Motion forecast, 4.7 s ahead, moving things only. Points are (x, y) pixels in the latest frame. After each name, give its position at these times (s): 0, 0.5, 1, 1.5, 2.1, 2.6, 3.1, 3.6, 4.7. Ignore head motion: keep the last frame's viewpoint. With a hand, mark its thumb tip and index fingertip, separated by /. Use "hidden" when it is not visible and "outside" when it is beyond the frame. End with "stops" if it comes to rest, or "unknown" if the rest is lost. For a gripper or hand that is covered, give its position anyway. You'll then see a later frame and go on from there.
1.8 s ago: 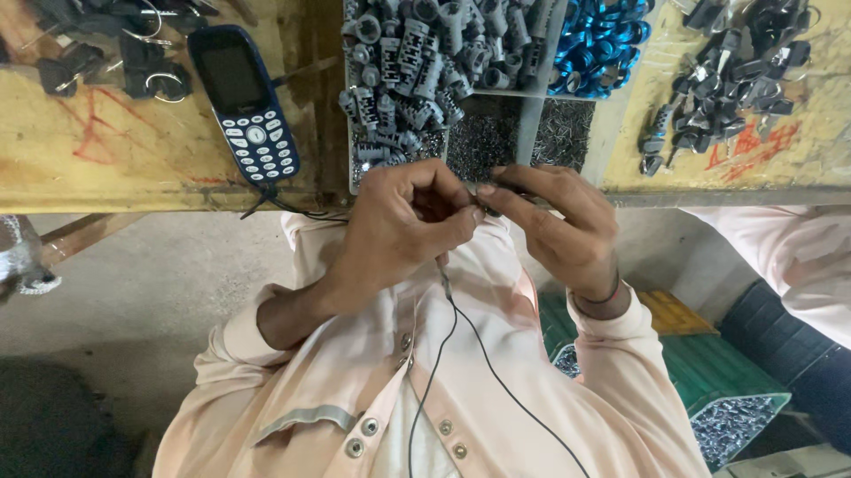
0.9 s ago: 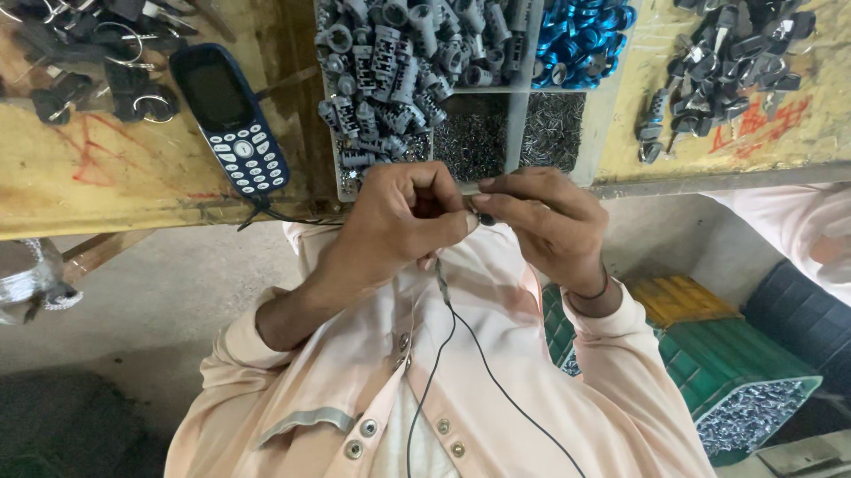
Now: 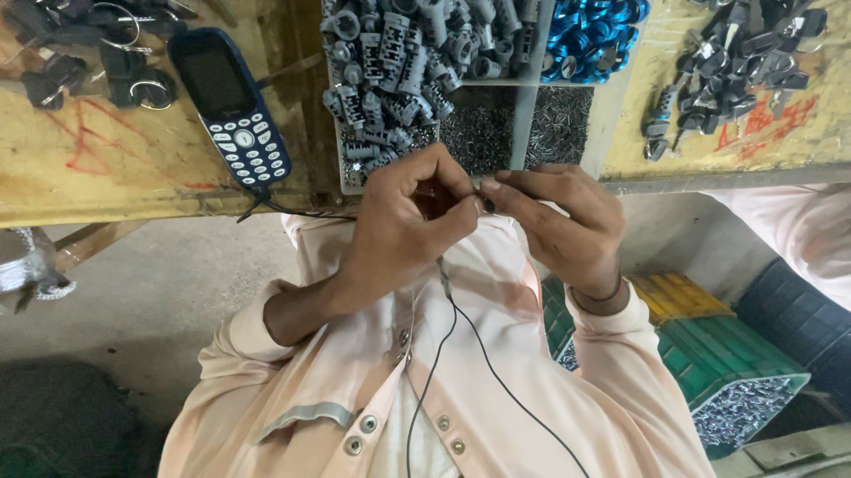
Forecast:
key bunch with blue-capped lock cylinder: (657, 129) (657, 129) (657, 129) (657, 129) (649, 143) (509, 182) (517, 171) (500, 180) (482, 166)
shiny blue cap: hidden hidden (514, 192) (492, 222) (495, 230) (487, 219) (495, 208) (488, 198) (474, 201)
small grey lock cylinder: (484, 202) (490, 194) (496, 186) hidden hidden (475, 218) (480, 206) hidden (461, 199)
left hand: (478, 201)/(463, 202) (481, 214)/(487, 197) (478, 214)/(484, 198) (493, 238)/(523, 231) (501, 236)/(504, 207) (484, 224)/(490, 199) (484, 225)/(488, 175) (472, 205)/(473, 171) (475, 212)/(478, 176)
right hand: (500, 207)/(499, 190) (583, 88)/(589, 83) (532, 206)/(520, 180) (501, 223)/(509, 159) (643, 168)/(669, 154) (514, 214)/(568, 193) (520, 217)/(550, 202) (508, 204)/(545, 201) (482, 234)/(500, 184)

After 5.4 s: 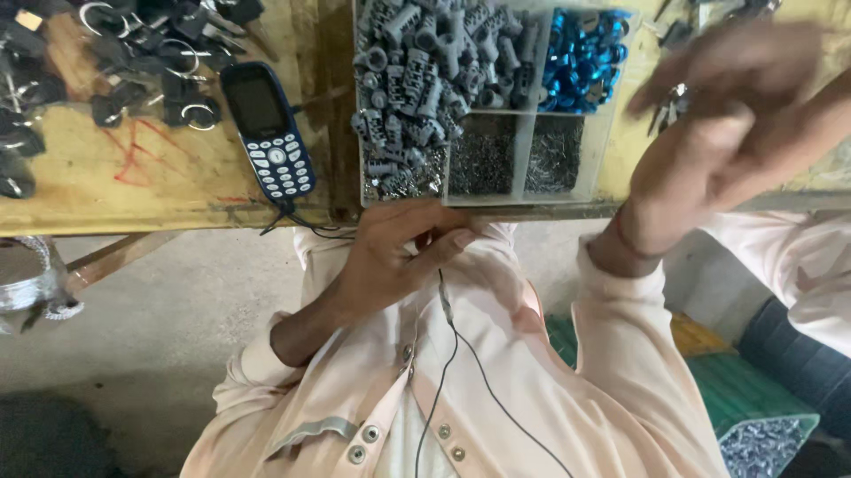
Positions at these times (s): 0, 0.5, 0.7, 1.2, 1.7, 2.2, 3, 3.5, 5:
left hand: (465, 238)/(467, 228) (401, 209)/(406, 197) (410, 202)/(412, 186) (423, 198)/(430, 182) (481, 204)/(485, 186) (469, 220)/(490, 196) (478, 207)/(477, 194) (478, 206)/(481, 197) (490, 224)/(493, 213)
right hand: (709, 88)/(773, 14) (485, 173)/(492, 162) (486, 163)/(488, 151) (507, 159)/(508, 161) (506, 187)/(501, 190) (506, 190)/(503, 187) (543, 171)/(555, 171) (538, 183)/(546, 166) (505, 232)/(510, 220)

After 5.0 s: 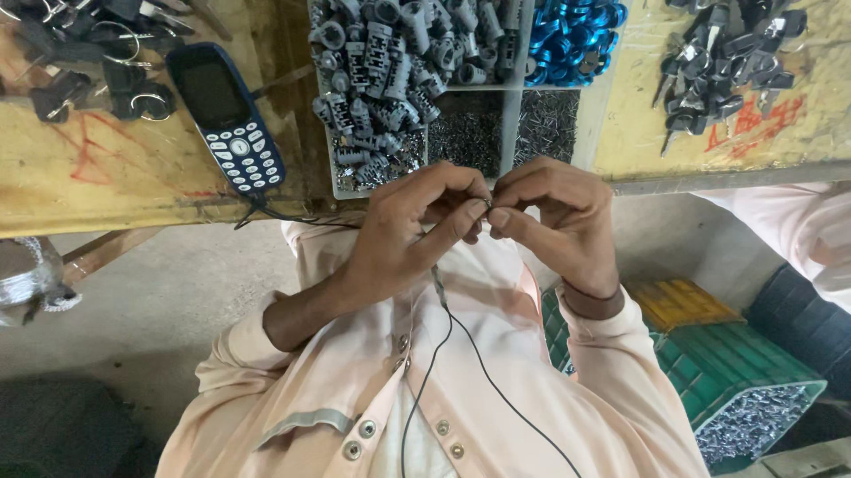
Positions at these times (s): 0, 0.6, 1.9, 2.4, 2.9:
small grey lock cylinder: (484, 210) (471, 207) (472, 193) hidden hidden
left hand: (477, 210)/(481, 196) (464, 214)/(471, 209) (467, 193)/(453, 193) (474, 217)/(481, 199) (483, 216)/(479, 200)
right hand: (494, 217)/(500, 204) (496, 207)/(502, 159) (495, 189)/(484, 176) (574, 36)/(595, 27) (571, 55)/(600, 23)

